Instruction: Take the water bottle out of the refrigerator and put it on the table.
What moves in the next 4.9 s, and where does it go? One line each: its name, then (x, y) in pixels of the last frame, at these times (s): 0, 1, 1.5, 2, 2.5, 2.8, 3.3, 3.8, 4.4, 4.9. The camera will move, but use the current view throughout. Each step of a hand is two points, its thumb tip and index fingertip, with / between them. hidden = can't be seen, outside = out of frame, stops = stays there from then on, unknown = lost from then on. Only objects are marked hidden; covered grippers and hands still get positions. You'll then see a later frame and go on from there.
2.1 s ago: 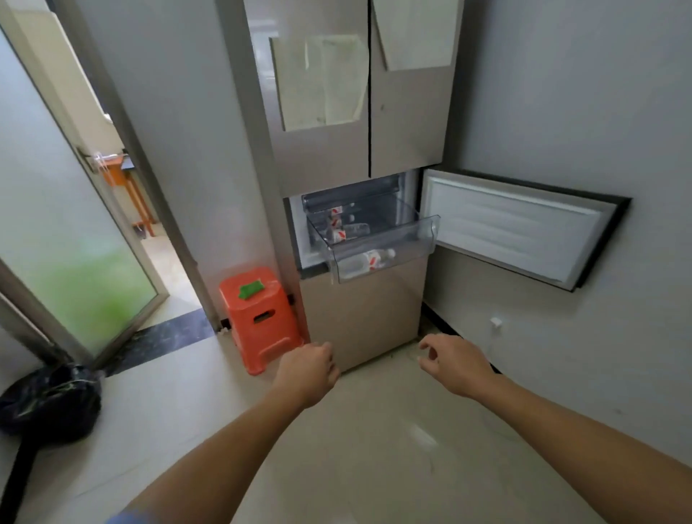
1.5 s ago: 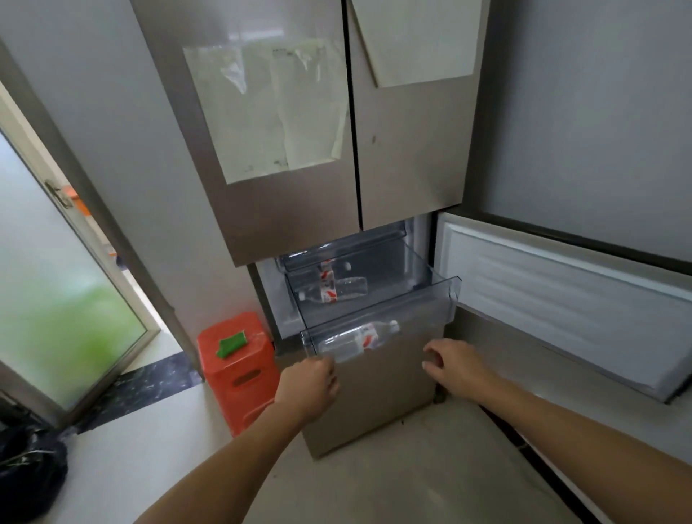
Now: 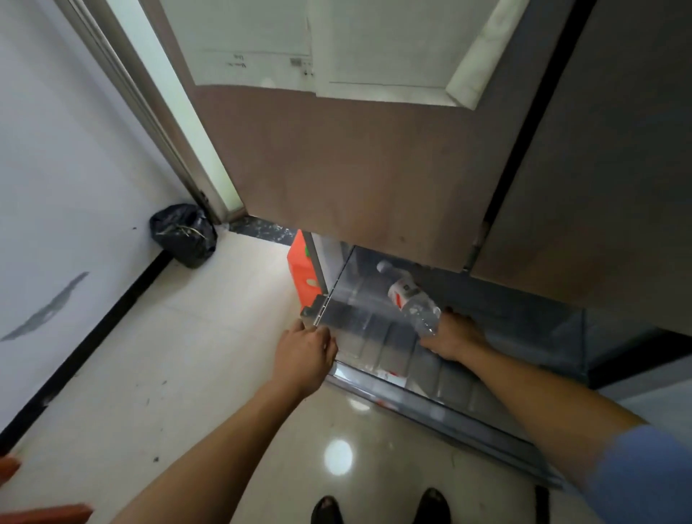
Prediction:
clear water bottle with red label: (411, 299) (388, 324) (355, 323) (355, 325) (343, 333) (321, 324) (172, 407) outside outside outside
clear water bottle with red label: hidden hidden hidden (418, 282) (407, 318) (431, 361) (317, 387) outside outside outside
left hand: (334, 336)/(322, 351) (356, 287)/(349, 294) (357, 282)/(340, 284) (360, 287)/(344, 275) (344, 304)/(332, 294) (315, 279)/(305, 276) (104, 359)/(94, 346) outside unknown
right hand: (418, 344)/(440, 325) (439, 332)/(446, 327) (442, 286)/(462, 265) (424, 306)/(436, 302) (437, 339)/(452, 336) (430, 320)/(448, 310) (282, 350)/(333, 326) outside outside outside

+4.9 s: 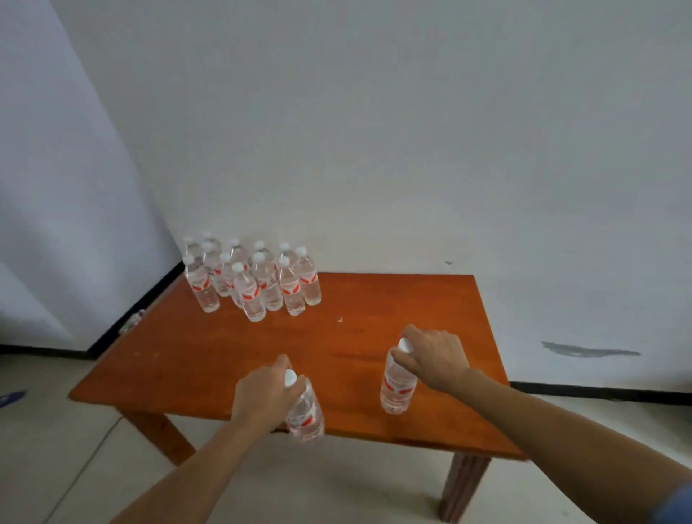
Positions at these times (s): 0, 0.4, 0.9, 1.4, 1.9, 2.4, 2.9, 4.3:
clear water bottle with red label: (303, 408) (273, 352) (264, 287) (259, 294) (259, 294) hidden hidden hidden
clear water bottle with red label: (399, 379) (353, 324) (311, 287) (307, 290) (307, 290) hidden hidden hidden
left hand: (305, 371)/(290, 374) (278, 312)/(268, 314) (269, 269)/(265, 266) (268, 257)/(265, 256) (365, 301)/(361, 298) outside unknown
right hand: (389, 346)/(407, 342) (340, 292)/(353, 287) (301, 264)/(313, 264) (302, 270)/(310, 261) (409, 339)/(422, 335) outside unknown

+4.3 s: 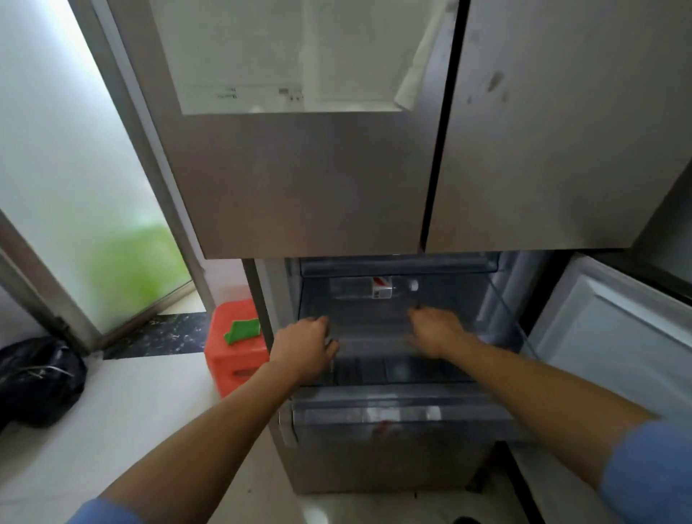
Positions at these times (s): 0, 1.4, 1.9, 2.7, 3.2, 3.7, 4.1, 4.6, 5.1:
clear water bottle with red label: (374, 287) (420, 309) (474, 321) (468, 309) (450, 309) (422, 313) (330, 377) hidden hidden
clear water bottle with red label: (378, 417) (378, 417) (378, 417) (401, 401) (354, 358) (301, 328) outside hidden hidden
left hand: (339, 336)/(326, 333) (366, 367)/(355, 363) (392, 404)/(394, 389) (427, 404)/(428, 388) (389, 326)/(380, 317) (314, 270)/(294, 266) (85, 398)/(33, 408) unknown
right hand: (407, 334)/(412, 317) (449, 317)/(460, 322) (511, 323)/(521, 331) (501, 309)/(508, 311) (463, 311)/(473, 306) (413, 275)/(428, 266) (303, 282)/(324, 265) unknown

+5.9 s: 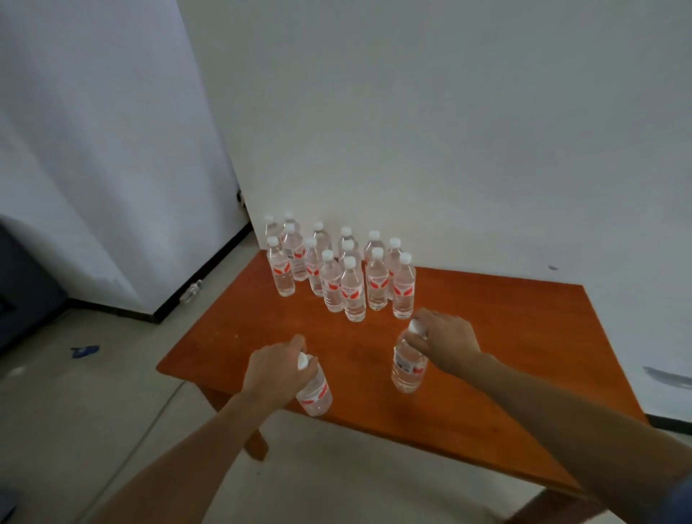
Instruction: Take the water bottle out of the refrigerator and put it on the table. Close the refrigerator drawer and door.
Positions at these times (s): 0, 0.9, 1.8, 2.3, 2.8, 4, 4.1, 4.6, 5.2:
clear water bottle with red label: (410, 360) (348, 262) (347, 284) hidden hidden hidden hidden hidden hidden
clear water bottle with red label: (313, 387) (296, 267) (280, 278) hidden hidden hidden hidden hidden hidden
left hand: (319, 353)/(305, 352) (308, 257)/(305, 254) (418, 400)/(415, 393) outside unknown
right hand: (401, 330)/(411, 319) (361, 265)/(370, 264) (476, 481)/(500, 481) unknown

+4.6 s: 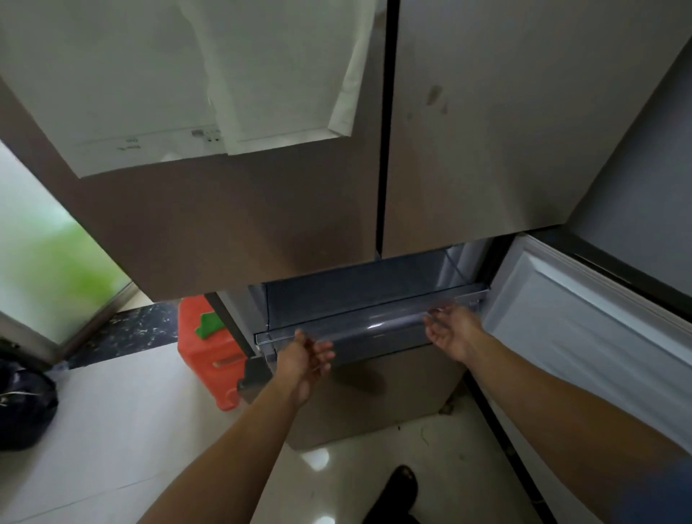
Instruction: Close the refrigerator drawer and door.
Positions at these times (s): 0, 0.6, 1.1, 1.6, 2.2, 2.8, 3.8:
clear plastic refrigerator drawer: (365, 308) (358, 285) (356, 287) (356, 287) (356, 287) (356, 287) hidden
refrigerator compartment door with white lining: (595, 335) (595, 335) (595, 335) (646, 398) (600, 401) (439, 390) (378, 319)
left hand: (300, 333)/(319, 340) (303, 290)/(316, 286) (334, 325)/(338, 329) (461, 385)/(460, 393) outside outside (209, 341)/(154, 317)
right hand: (443, 310)/(434, 307) (423, 266)/(414, 263) (459, 287)/(453, 291) outside outside (537, 466)/(542, 433) (321, 336)/(329, 334)

